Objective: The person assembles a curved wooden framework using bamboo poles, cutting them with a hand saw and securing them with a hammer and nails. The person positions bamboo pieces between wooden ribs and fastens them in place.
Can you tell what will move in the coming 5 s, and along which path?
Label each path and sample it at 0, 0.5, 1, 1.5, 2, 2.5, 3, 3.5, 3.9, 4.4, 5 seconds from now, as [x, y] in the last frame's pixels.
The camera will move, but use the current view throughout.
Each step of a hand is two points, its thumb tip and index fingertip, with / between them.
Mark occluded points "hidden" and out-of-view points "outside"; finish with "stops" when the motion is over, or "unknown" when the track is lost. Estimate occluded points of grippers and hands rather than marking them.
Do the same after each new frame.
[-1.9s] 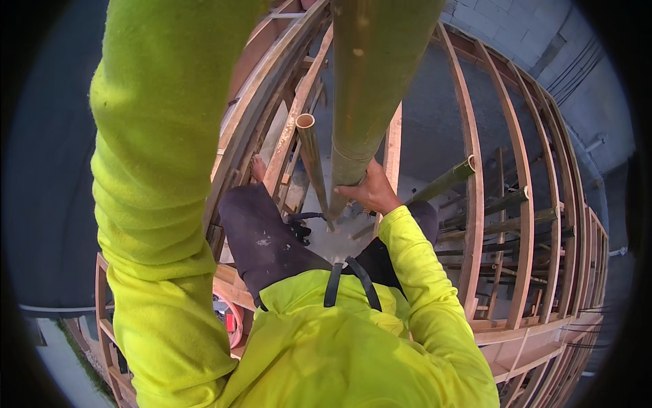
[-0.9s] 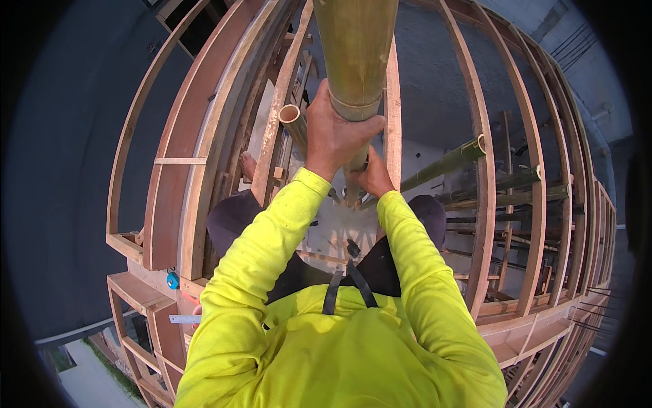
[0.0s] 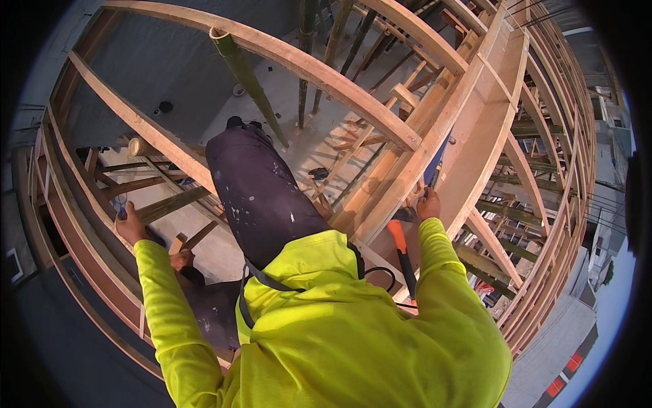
hand saw with blue blade and wooden handle: [433, 168] [430, 171] [475, 161] outside [141, 194] [151, 206] [142, 202] stops
hollow-topped olive bamboo pole: [168, 207] [168, 207] [168, 207] [168, 207] [161, 214] [147, 229] [131, 221] stops
claw hammer with black and yellow handle: [437, 171] [426, 182] [411, 194] [411, 194] hidden hidden hidden hidden hidden hidden hidden
left hand: [124, 206]/[121, 214] [138, 266]/[127, 278] [143, 265]/[135, 275] [127, 243]/[124, 255] [128, 230]/[121, 240] [120, 232]/[112, 239] [108, 222]/[104, 231] [106, 220]/[103, 229] stops
right hand: [417, 195]/[421, 185] [401, 188]/[407, 179] [459, 187]/[469, 181] [458, 118]/[464, 78] [172, 203]/[175, 198] [187, 218]/[189, 214] [178, 215]/[180, 211] [180, 215]/[183, 212] [174, 212]/[176, 209] [177, 211]/[179, 208] [173, 209]/[175, 204]

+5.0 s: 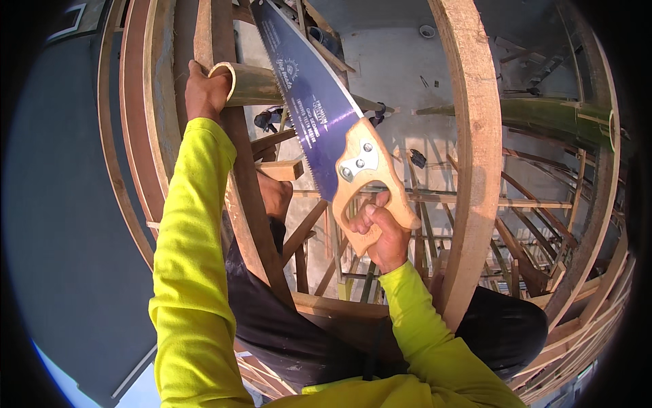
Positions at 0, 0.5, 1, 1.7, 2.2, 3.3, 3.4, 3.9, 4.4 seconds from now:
hand saw with blue blade and wooden handle: [326, 122] [333, 129] [320, 92] [315, 81] [327, 118] [335, 132] [323, 99] [327, 137] [334, 142]
left hand: [226, 69]/[194, 62] [226, 66]/[197, 61] [229, 66]/[204, 63] [234, 64]/[208, 63] [232, 70]/[199, 63] [236, 61]/[208, 59] stops
right hand: [372, 208]/[379, 204] [376, 203]/[382, 200] [364, 178]/[372, 174] [363, 171]/[371, 166] [375, 202]/[383, 197] [379, 217]/[386, 211] [369, 193]/[376, 188] [372, 231]/[378, 227] [382, 222]/[391, 216]

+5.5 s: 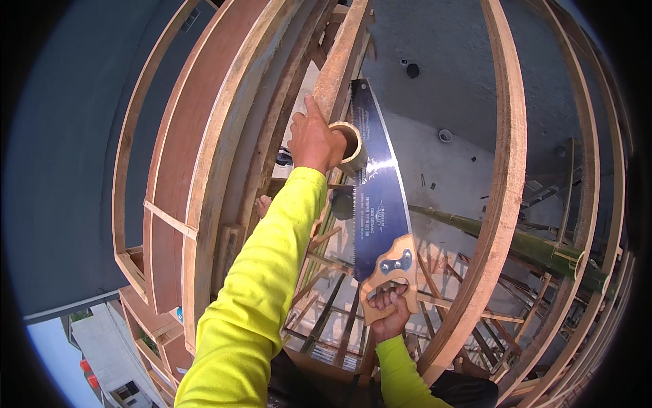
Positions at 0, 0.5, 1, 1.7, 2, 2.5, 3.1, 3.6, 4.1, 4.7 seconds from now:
hand saw with blue blade and wooden handle: [380, 204] [375, 210] [373, 203] [384, 191] [371, 234] [375, 211] [383, 305] [404, 359] outside outside
hollow-topped olive bamboo pole: [349, 155] [363, 149] [331, 142] [316, 136] [316, 140] [319, 140] [334, 145] [347, 152] [360, 165] [360, 165]
left hand: [331, 132]/[303, 98] [338, 132]/[307, 97] [323, 127]/[295, 94] [319, 113]/[289, 82] [317, 115]/[283, 85] [321, 114]/[287, 84] [329, 115]/[301, 90] [327, 115]/[300, 92] [302, 189]/[279, 156] [250, 229]/[223, 201]
right hand: [393, 292]/[399, 292] [362, 308]/[370, 306] [384, 292]/[390, 289] [403, 265]/[404, 261] [390, 313]/[396, 309] [384, 295]/[388, 290] [408, 401]/[413, 395] outside outside outside

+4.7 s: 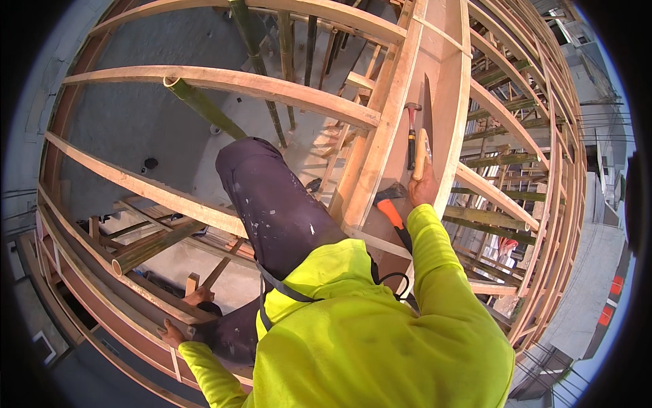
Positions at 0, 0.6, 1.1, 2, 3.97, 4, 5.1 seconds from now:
hand saw with blue blade and wooden handle: [425, 128] [403, 155] stops
hatchet with orange and black handle: [393, 216] [385, 213] [408, 217] [112, 295] [123, 282] [120, 284] [129, 274]
left hand: [164, 318]/[157, 328] [178, 324]/[166, 335] [178, 307]/[170, 316] [182, 307]/[191, 306] [183, 314]/[192, 313] stops
right hand: [414, 174]/[422, 158] [390, 212]/[392, 200] [432, 214]/[424, 205] [129, 281]/[127, 277] [149, 274]/[148, 269] [145, 274]/[143, 269] [144, 266]/[145, 264]

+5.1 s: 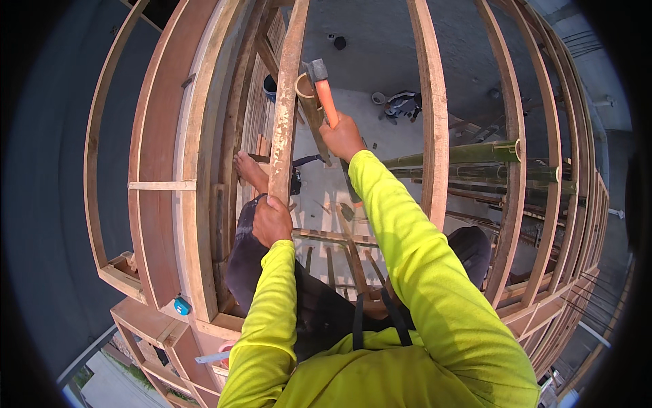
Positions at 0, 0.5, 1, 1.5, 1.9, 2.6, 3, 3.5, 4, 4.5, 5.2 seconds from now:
hatchet with orange and black handle: [332, 117] [341, 118] [368, 132] [363, 159] [429, 307] [486, 332] [494, 361] [424, 374] [421, 363] [428, 369] [428, 369]
left hand: [271, 195]/[268, 200] [269, 196]/[266, 200] [267, 197]/[264, 205] [268, 197]/[264, 202] [271, 188]/[266, 191] [266, 192]/[234, 177] [269, 185]/[254, 179] [270, 197]/[250, 191] [262, 199]/[245, 191] [251, 189]/[235, 182] [255, 196]/[236, 182]
right hand: [324, 123]/[326, 124] [326, 125]/[329, 123] [343, 145]/[347, 143] [340, 171]/[344, 171] [428, 263]/[427, 260] [498, 291]/[490, 287] [486, 340]/[483, 338] [398, 373]/[404, 371] [398, 361]/[401, 358] [439, 344]/[439, 345] [423, 323]/[429, 320]

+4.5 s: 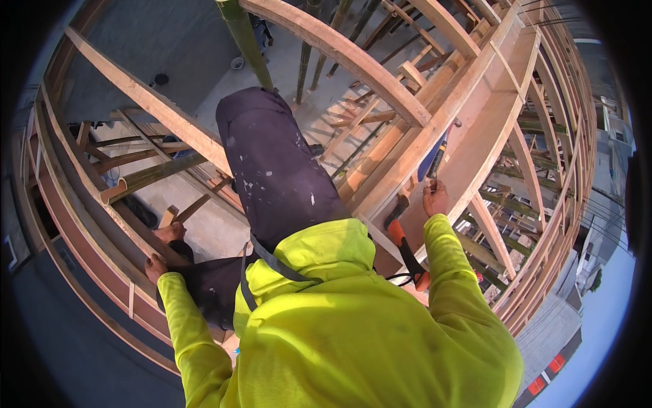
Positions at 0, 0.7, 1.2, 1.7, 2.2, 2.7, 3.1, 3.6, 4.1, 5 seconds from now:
hand saw with blue blade and wooden handle: [428, 163] [428, 163] [425, 163] [468, 144] outside [127, 183] [123, 177] [134, 181] [143, 184] [142, 181]
hollow-topped olive bamboo pole: [153, 175] [153, 175] [153, 175] [153, 175] [153, 175] [140, 179] [125, 178] stops
left hand: [152, 253]/[149, 258] [144, 258]/[137, 262] [134, 272]/[131, 276] [137, 250]/[130, 256] [119, 213]/[103, 216] [116, 193]/[101, 196] [104, 184]/[92, 190] stops
right hand: [423, 184]/[428, 184] [395, 178]/[400, 169] [399, 182]/[404, 168] [473, 155]/[469, 158] [345, 140]/[346, 124] [173, 189]/[176, 185] [172, 188]/[174, 184] [183, 196]/[186, 192] [191, 200]/[195, 196] [189, 194]/[192, 190]

